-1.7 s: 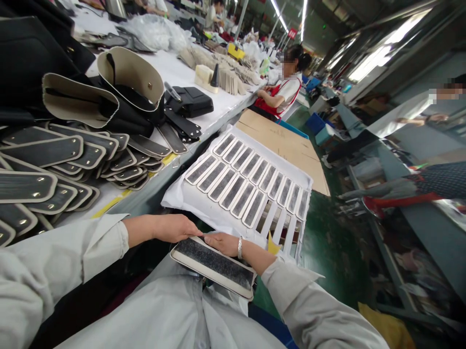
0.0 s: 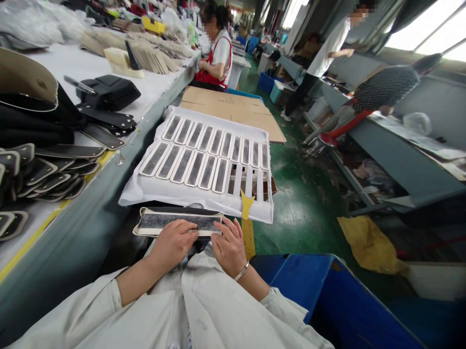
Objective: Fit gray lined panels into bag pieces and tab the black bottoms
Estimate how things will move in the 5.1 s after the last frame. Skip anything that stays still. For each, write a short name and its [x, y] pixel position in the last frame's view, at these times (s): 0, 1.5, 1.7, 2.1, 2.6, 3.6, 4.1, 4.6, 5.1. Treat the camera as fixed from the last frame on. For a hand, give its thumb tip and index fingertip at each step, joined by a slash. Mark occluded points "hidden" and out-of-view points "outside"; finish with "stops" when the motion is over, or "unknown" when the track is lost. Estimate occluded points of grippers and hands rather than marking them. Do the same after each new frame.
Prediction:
yellow forked plastic tool: [247, 206] [247, 206] [247, 206] [247, 206] [247, 206] [247, 206] [248, 203] [258, 198] [249, 226]
left hand: [195, 237]/[199, 235] [165, 230]/[164, 235] [161, 230]/[160, 232] [138, 227]/[138, 230] [127, 220]/[124, 217] [208, 240]/[208, 208] [206, 235]/[212, 214] [209, 236]/[213, 211] [211, 236]/[216, 214]
right hand: [215, 238]/[210, 238] [191, 246]/[185, 228] [177, 244]/[174, 225] [167, 241]/[163, 222] [142, 237]/[138, 216] [225, 236]/[235, 216] [243, 210]/[254, 203] [256, 199]/[253, 207] [251, 224]/[248, 229]

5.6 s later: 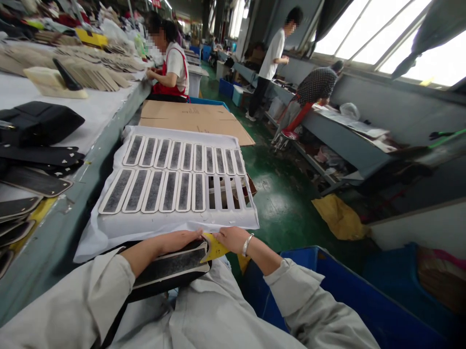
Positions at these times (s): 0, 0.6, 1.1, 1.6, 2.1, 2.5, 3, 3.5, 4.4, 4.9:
black bag piece with gray lined panel: [167, 267] [166, 269] [168, 273] [169, 275] [169, 273] [161, 273] [156, 274] [153, 270] [146, 275] [158, 274]
yellow forked plastic tool: [217, 247] [214, 244] [214, 249] [219, 257] [237, 266] [235, 274] [220, 271] [215, 270] [225, 239] [157, 249]
left hand: [203, 229]/[206, 247] [203, 230]/[205, 240] [202, 239]/[207, 246] [202, 247]/[204, 252] [204, 248]/[200, 254] [201, 280]/[205, 241] [194, 271]/[209, 237] [190, 285]/[201, 241] [186, 279]/[190, 249] [74, 275]/[114, 255]
right hand: [214, 235]/[221, 242] [202, 232]/[209, 237] [203, 237]/[210, 243] [208, 246]/[215, 253] [231, 253]/[230, 266] [232, 279]/[232, 275] [214, 274]/[217, 272] [205, 268]/[209, 268] [221, 235]/[226, 246] [135, 253]/[154, 241]

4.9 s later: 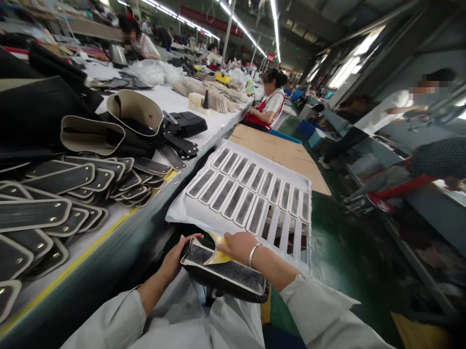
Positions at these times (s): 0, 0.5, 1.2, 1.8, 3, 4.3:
yellow forked plastic tool: [221, 249] [203, 236] [203, 239] [205, 241] [232, 254] [183, 288]
left hand: [182, 234]/[197, 233] [173, 233]/[198, 238] [184, 237]/[197, 241] [181, 236]/[195, 242] [196, 243]/[201, 239] [188, 258]/[193, 253]
right hand: [219, 244]/[228, 242] [191, 225]/[202, 229] [189, 233]/[200, 233] [194, 230]/[201, 234] [223, 241]/[233, 249] [179, 271]/[170, 291]

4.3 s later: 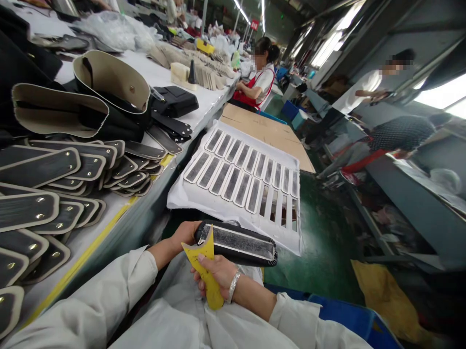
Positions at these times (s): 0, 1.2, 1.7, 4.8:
yellow forked plastic tool: [205, 267] [200, 260] [212, 267] [287, 250]
left hand: [202, 240]/[206, 235] [195, 217]/[208, 216] [208, 220]/[211, 219] [208, 237]/[204, 221]
right hand: [198, 253]/[193, 271] [203, 244]/[190, 256] [211, 249]/[203, 261] [280, 245]/[273, 247]

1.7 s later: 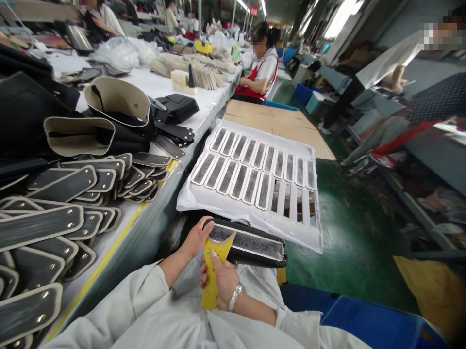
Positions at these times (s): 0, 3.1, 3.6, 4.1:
black bag piece with gray lined panel: [246, 246] [268, 274] [254, 256] [274, 240]
yellow forked plastic tool: [214, 267] [286, 241] [289, 229] [291, 221]
left hand: [209, 221]/[214, 219] [211, 237]/[207, 222] [212, 234]/[205, 220] [241, 249]/[256, 230]
right hand: [212, 249]/[206, 261] [288, 243]/[282, 245] unknown

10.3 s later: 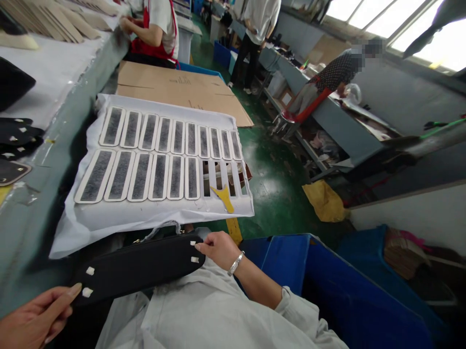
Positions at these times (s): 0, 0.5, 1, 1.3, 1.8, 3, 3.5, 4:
black bag bottom with white tabs: [142, 267] [141, 269] [149, 262] [141, 268] [139, 269] [141, 264] [135, 266] [130, 271]
right hand: [197, 246]/[206, 254] [197, 248]/[206, 255] [197, 247]/[206, 254] [198, 247]/[209, 252] [197, 248]/[209, 251] [174, 281]/[167, 239] [94, 304]/[93, 254] [98, 297]/[96, 254]

